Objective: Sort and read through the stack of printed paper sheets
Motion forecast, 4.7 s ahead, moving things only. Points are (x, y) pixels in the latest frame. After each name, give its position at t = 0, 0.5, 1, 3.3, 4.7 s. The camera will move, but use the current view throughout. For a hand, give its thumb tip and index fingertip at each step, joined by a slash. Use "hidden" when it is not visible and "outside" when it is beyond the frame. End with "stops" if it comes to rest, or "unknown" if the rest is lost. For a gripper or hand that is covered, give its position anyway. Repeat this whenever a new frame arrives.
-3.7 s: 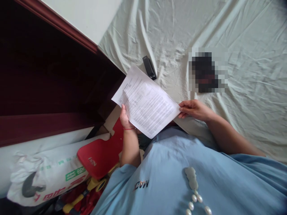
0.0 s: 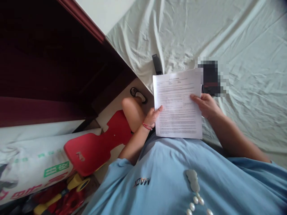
stack of printed paper sheets: (178, 105) (175, 106) (175, 106) (181, 98) (181, 101)
left hand: (164, 106)/(167, 106) (153, 92)/(157, 94) (153, 93)/(156, 94) (161, 84)/(162, 88) (163, 83)/(163, 86)
right hand: (189, 96)/(188, 101) (187, 96)/(187, 101) (190, 91)/(193, 96) unknown

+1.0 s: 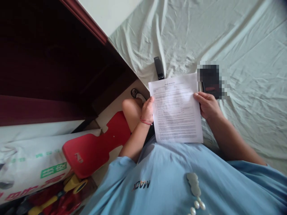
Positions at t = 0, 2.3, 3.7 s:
stack of printed paper sheets: (176, 109) (182, 101) (182, 104)
left hand: (154, 95)/(157, 97) (162, 87)/(164, 90) (164, 85)/(165, 89)

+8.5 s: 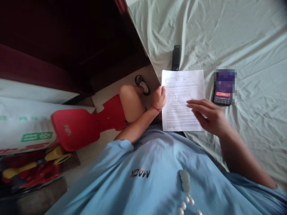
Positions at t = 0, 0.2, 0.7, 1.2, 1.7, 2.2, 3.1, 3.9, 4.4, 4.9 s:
left hand: (165, 84)/(164, 93) (165, 84)/(164, 93) (164, 87)/(159, 96) (166, 99)/(162, 107) (162, 96)/(161, 101) (162, 95)/(160, 102) (162, 95)/(159, 103) (162, 95)/(159, 102) (161, 93)/(159, 100) (163, 95)/(159, 99)

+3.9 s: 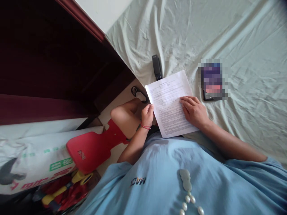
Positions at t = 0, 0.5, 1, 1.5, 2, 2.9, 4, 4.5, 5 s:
black smartphone: (212, 82) (212, 82) (212, 82) (212, 82) (212, 82) (212, 82) (212, 82) (218, 81) (239, 80)
right hand: (182, 105)/(176, 102) (182, 105)/(176, 101) (182, 105)/(178, 102) (183, 105)/(178, 102) (183, 105)/(178, 102) (183, 105)/(177, 102) (199, 95)/(230, 75) (206, 96)/(239, 73) (221, 93)/(260, 75)

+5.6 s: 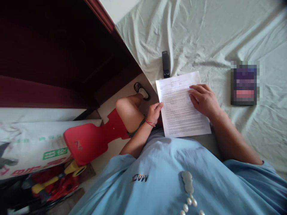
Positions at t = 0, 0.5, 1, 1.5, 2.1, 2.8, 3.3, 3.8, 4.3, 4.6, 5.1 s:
left hand: (164, 102)/(162, 109) (163, 99)/(160, 104) (162, 88)/(157, 94) (159, 87)/(157, 87) (160, 84)/(156, 84) (160, 86)/(158, 86) (165, 82)/(161, 83) (162, 86)/(160, 88) stops
right hand: (191, 96)/(185, 93) (196, 92)/(189, 91) (196, 92)/(190, 92) (196, 92)/(190, 93) (196, 92)/(189, 92) (203, 88)/(206, 76) (207, 84)/(210, 76) (203, 86)/(206, 90) (204, 88)/(205, 92) (204, 88)/(204, 92) (205, 87)/(203, 91)

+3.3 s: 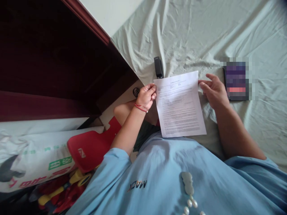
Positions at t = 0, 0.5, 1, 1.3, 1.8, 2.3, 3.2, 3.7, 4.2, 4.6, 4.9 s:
stack of printed paper sheets: (179, 105) (181, 107) (180, 108) (180, 108) (180, 107) (180, 108) (180, 107) (182, 103) (183, 101) (185, 100) (185, 99)
right hand: (199, 83)/(201, 75) (195, 85)/(198, 89) (197, 88)/(198, 92) (197, 87)/(197, 91) (197, 87)/(196, 90) (197, 87)/(196, 90) (198, 86)/(197, 89) (195, 80)/(197, 83) (198, 79)/(197, 80) (198, 76)/(197, 78) (197, 70)/(195, 65)

